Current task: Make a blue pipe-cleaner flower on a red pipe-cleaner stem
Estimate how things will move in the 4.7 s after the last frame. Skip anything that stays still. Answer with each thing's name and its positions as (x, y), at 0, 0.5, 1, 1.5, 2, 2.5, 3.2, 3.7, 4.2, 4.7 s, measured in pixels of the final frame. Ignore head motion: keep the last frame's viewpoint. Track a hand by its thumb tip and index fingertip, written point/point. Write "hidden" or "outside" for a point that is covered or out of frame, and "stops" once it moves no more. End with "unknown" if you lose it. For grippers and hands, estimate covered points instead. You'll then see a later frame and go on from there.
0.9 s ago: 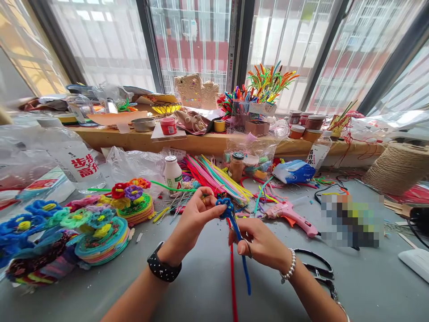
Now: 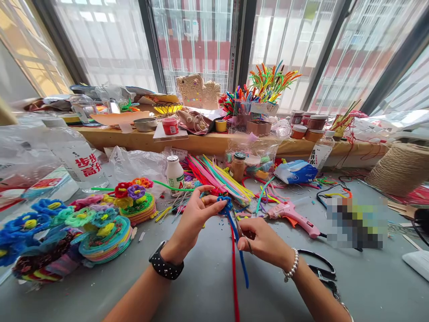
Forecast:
blue pipe-cleaner flower: (226, 207) (226, 207) (225, 205) (225, 206) (229, 207) (228, 209) (227, 207) (194, 188) (207, 193) (229, 211)
small silver scissors: (239, 228) (240, 229) (240, 224) (236, 224) (237, 231) (236, 229) (235, 224) (239, 230) (225, 239) (224, 248)
left hand: (227, 202)/(213, 189) (227, 201)/(214, 189) (223, 199)/(215, 192) (222, 201)/(217, 195) (226, 204)/(218, 200) (225, 203)/(213, 203) (223, 201)/(211, 202) (195, 186)/(189, 184) (211, 192)/(209, 189) (234, 212)/(231, 216)
right hand: (239, 243)/(249, 245) (231, 248)/(252, 246) (234, 225)/(253, 236) (237, 229)/(231, 236) (225, 241)/(235, 240) (223, 234)/(244, 240) (226, 225)/(240, 240) (225, 242)/(238, 246) (230, 250)/(235, 258) (239, 216)/(237, 229)

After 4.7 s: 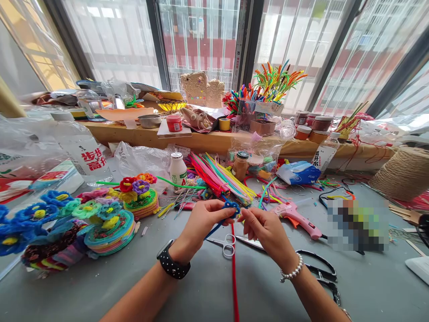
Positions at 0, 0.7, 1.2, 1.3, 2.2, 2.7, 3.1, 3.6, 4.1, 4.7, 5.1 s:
blue pipe-cleaner flower: (231, 209) (251, 209) (268, 199) (270, 198) (241, 215) (241, 217) (240, 218) (238, 214) stops
left hand: (236, 210)/(234, 213) (240, 220)/(240, 227) (240, 220)/(237, 224) (240, 217)/(238, 221) (242, 216)/(240, 216) (241, 218)/(246, 215) (241, 218)/(245, 215) (241, 215)/(241, 215) (243, 216)/(243, 216) (240, 220)/(241, 222) (237, 218)/(239, 220)
right hand: (241, 214)/(239, 227) (258, 201)/(259, 209) (275, 193)/(274, 199) (278, 192)/(275, 198) (247, 215)/(246, 218) (246, 215)/(244, 219) (247, 217)/(244, 220) (245, 214)/(242, 208) (245, 216)/(239, 207) (246, 218)/(241, 218) (243, 217)/(240, 222)

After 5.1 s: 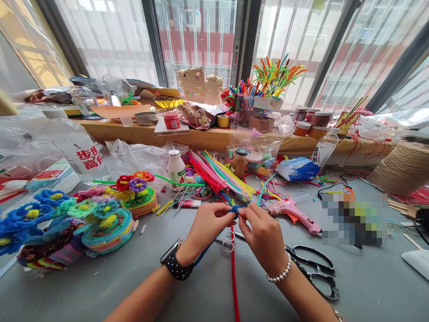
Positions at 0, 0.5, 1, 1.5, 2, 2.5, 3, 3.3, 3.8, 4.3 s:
left hand: (236, 215)/(238, 217) (232, 210)/(236, 196) (240, 211)/(239, 206) (239, 212)/(239, 210) (237, 213)/(237, 214) (238, 214)/(236, 214) (239, 214)/(238, 213) (239, 215)/(238, 215) (239, 216)/(234, 219) (237, 212)/(232, 215)
right hand: (242, 214)/(239, 218) (247, 208)/(245, 210) (245, 206)/(244, 210) (243, 211)/(238, 210) (242, 213)/(237, 218) (243, 214)/(237, 211) (244, 212)/(237, 211) (246, 214)/(238, 214) (244, 216)/(241, 219) (243, 214)/(239, 215)

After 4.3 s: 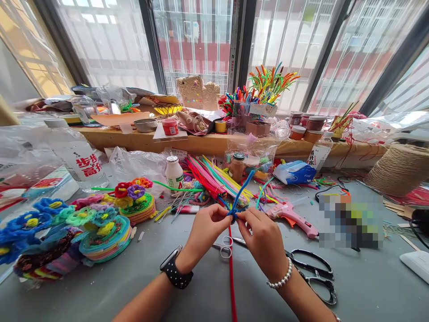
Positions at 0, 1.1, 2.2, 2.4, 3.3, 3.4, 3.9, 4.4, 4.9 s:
left hand: (235, 217)/(230, 220) (237, 223)/(240, 223) (237, 217)/(237, 213) (236, 217)/(237, 213) (237, 218)/(238, 215) (237, 218)/(238, 214) (239, 218)/(242, 215) (239, 219)/(239, 215) (237, 216)/(237, 216)
right hand: (241, 219)/(236, 220) (240, 220)/(236, 219) (241, 217)/(238, 219) (242, 216)/(237, 208) (241, 221)/(235, 218) (242, 220)/(236, 218) (244, 219)/(235, 211) (243, 216)/(237, 213) (243, 214)/(238, 214)

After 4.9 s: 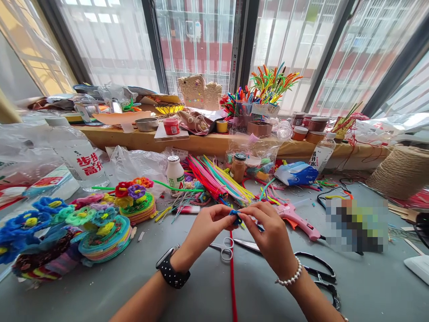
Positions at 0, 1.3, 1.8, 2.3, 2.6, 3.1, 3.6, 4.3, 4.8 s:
blue pipe-cleaner flower: (236, 214) (236, 212) (233, 210) (227, 203) (227, 206) (239, 230) (229, 206) (225, 203) (232, 209)
left hand: (239, 217)/(239, 217) (239, 219)/(240, 217) (237, 216)/(238, 219) (230, 208)/(232, 214) (233, 213)/(234, 218) (241, 244)/(242, 247) (233, 212)/(238, 214) (231, 212)/(233, 212) (240, 226)/(240, 222)
right hand: (244, 216)/(240, 215) (238, 220)/(236, 225) (236, 222)/(235, 229) (230, 234)/(235, 240) (234, 232)/(240, 239) (244, 237)/(241, 235) (239, 222)/(238, 215) (232, 227)/(234, 238) (236, 226)/(237, 230)

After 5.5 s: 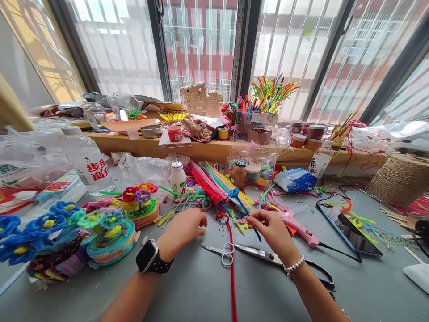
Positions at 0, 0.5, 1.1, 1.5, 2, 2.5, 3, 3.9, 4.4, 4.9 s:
blue pipe-cleaner flower: (235, 195) (228, 202) (211, 233) (211, 233) (211, 233) (211, 233) (211, 233) (211, 233) (221, 222) (233, 211)
small yellow pipe-cleaner piece: (203, 230) (216, 223) (224, 219) (229, 220) (236, 221) (237, 228) (239, 224) (240, 224) (232, 236) (231, 238)
left hand: (200, 231)/(206, 229) (215, 226)/(219, 229) (224, 220)/(223, 224) (232, 241)/(229, 247) (211, 235)/(213, 236) (237, 232)/(235, 229) (235, 229)/(238, 229) (230, 221)/(225, 222) (219, 218)/(220, 219) (235, 218)/(231, 214)
right hand: (247, 217)/(247, 224) (244, 219)/(246, 226) (228, 230)/(227, 240) (229, 232)/(233, 250) (235, 222)/(239, 237) (238, 220)/(238, 235) (243, 221)/(242, 238) (243, 217)/(243, 227) (232, 228)/(234, 237) (230, 231)/(232, 240)

